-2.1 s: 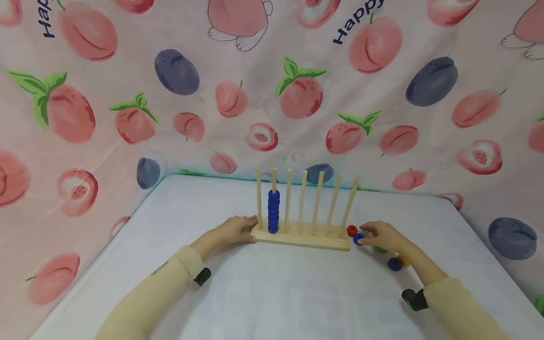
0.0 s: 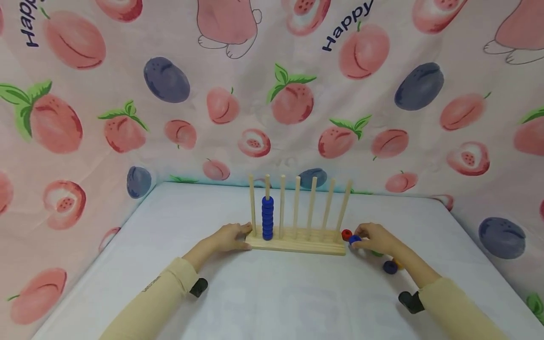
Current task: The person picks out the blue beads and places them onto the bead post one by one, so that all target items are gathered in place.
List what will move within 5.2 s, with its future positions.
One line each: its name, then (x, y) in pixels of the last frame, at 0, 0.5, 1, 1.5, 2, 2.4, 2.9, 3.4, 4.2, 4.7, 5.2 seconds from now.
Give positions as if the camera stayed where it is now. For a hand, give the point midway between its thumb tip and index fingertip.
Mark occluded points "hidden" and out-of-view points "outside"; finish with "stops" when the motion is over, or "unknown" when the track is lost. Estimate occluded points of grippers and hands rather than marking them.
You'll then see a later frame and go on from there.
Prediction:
blue wooden bead: (354, 242) (355, 243) (348, 247) (340, 244) (327, 238) (316, 237) (299, 233) (290, 221) (277, 190) (273, 175) (270, 171)
right hand: (353, 243) (354, 247) (347, 250) (338, 246) (325, 239) (314, 237) (299, 233) (289, 222) (279, 191) (272, 176) (269, 170)

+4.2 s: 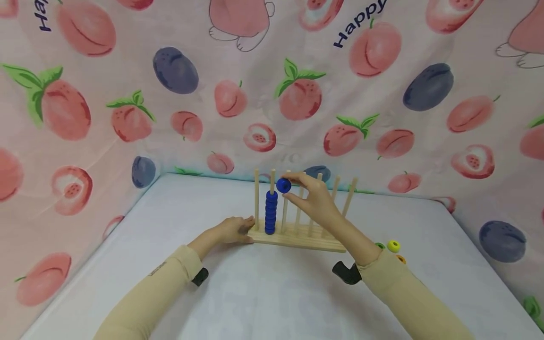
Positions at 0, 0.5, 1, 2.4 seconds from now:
blue wooden bead: (283, 185) (279, 170) (276, 166) (273, 188)
right hand: (285, 187) (279, 171) (275, 165) (274, 168)

